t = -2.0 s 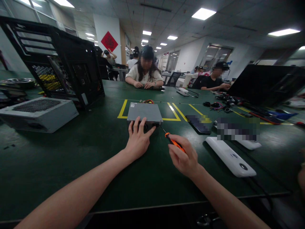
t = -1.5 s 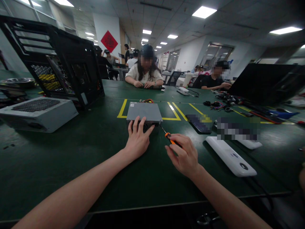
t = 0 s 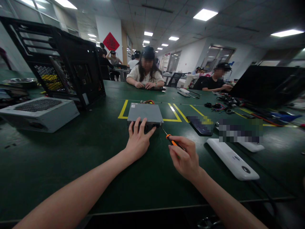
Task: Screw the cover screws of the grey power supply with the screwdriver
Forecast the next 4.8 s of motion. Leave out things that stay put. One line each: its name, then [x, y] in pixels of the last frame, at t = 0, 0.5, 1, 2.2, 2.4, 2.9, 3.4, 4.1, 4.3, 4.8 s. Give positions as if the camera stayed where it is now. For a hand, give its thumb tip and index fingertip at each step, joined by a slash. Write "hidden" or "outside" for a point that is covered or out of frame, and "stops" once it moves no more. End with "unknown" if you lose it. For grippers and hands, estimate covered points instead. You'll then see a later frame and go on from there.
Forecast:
orange and black screwdriver: [172, 140] [173, 140] [172, 140] [171, 140] [171, 140] [171, 139] [170, 141] [171, 140] [172, 140] [169, 146]
right hand: [172, 149]/[170, 148] [172, 149]/[169, 148] [171, 149]/[169, 149] [171, 149]/[169, 148] [171, 149]/[168, 148] [171, 148]/[168, 147] [170, 150]/[166, 149] [172, 148]/[169, 146] [171, 149]/[166, 147] [169, 155]/[165, 157]

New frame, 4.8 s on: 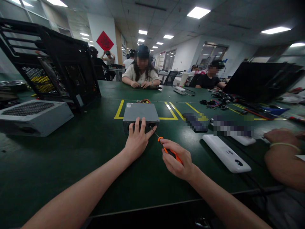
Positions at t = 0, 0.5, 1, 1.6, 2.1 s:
orange and black screwdriver: [165, 144] [162, 145] [162, 142] [165, 141] [168, 138]
left hand: [147, 136]/[157, 126] [147, 139]/[152, 131] [146, 140]/[150, 131] stops
right hand: [165, 153]/[161, 155] [161, 154]/[159, 149] [161, 151]/[157, 150] [164, 150]/[160, 151] [167, 142]/[161, 140]

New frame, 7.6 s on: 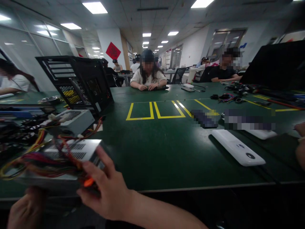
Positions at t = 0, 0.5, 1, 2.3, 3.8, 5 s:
grey power supply with coloured cables: [60, 167] [160, 151] [159, 123] [151, 114] [153, 114] [150, 121]
orange and black screwdriver: [88, 181] [192, 161] [180, 122] [180, 121] [170, 122] [173, 126]
right hand: [77, 200]/[85, 163] [182, 162]/[182, 152] [173, 124]/[172, 125] [177, 115]/[176, 117] [166, 113]/[166, 117] [168, 117]/[166, 120]

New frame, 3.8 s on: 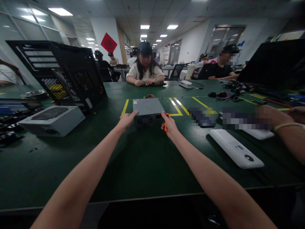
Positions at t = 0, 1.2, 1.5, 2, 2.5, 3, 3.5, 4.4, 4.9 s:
grey power supply with coloured cables: [148, 112] [146, 120] stops
orange and black screwdriver: [166, 122] [170, 126] [172, 119] [172, 119] [171, 118] [172, 112] [165, 110] [160, 118] [139, 137]
left hand: [138, 112]/[134, 120] [127, 117]/[127, 116] [150, 135]/[151, 131] [154, 139]/[160, 136] [148, 137]/[157, 133] [136, 126]/[141, 123] [144, 142]/[146, 141] [133, 131]/[136, 130] [123, 121]/[124, 120]
right hand: [162, 112]/[163, 116] [164, 116]/[163, 119] [167, 114]/[166, 116] [168, 113]/[168, 116] [169, 115]/[167, 114] [171, 113]/[169, 107] [168, 113]/[172, 107] [163, 118]/[169, 115] [139, 140]/[138, 135]

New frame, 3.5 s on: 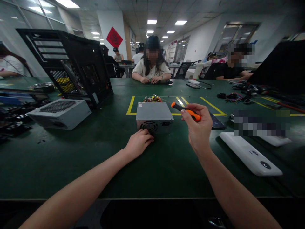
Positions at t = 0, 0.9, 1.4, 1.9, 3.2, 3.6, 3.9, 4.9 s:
orange and black screwdriver: [180, 109] [176, 117] [151, 135] [145, 146] [146, 148] [147, 147] [148, 149] [167, 151]
left hand: [152, 140]/[154, 139] [142, 128]/[145, 128] [132, 118]/[134, 117] [131, 117]/[131, 115] [135, 118]/[137, 116] [135, 118]/[138, 119] [138, 120]/[142, 121] [150, 130]/[155, 133]
right hand: [183, 112]/[188, 106] [180, 117]/[187, 114] [151, 138]/[149, 133] [145, 144]/[142, 147] [147, 145]/[143, 148] [147, 145]/[143, 147] [148, 146]/[145, 149] [167, 148]/[165, 150]

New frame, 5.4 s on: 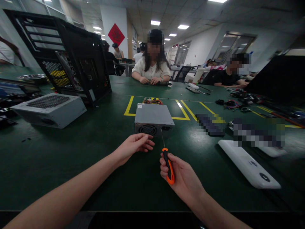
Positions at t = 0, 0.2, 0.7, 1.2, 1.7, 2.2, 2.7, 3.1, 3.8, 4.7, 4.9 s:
left hand: [150, 135]/[154, 138] [150, 137]/[152, 134] [153, 125]/[159, 119] [152, 131]/[158, 123] [152, 133]/[158, 122] [151, 132]/[158, 123] stops
right hand: [166, 154]/[164, 155] [165, 155]/[165, 155] [167, 152]/[164, 153] [167, 153]/[165, 154] [168, 153]/[166, 153] [166, 152]/[163, 153] [166, 154]/[162, 153] [166, 154]/[164, 153] [165, 153]/[158, 150] [165, 152]/[159, 151] [165, 153]/[162, 154]

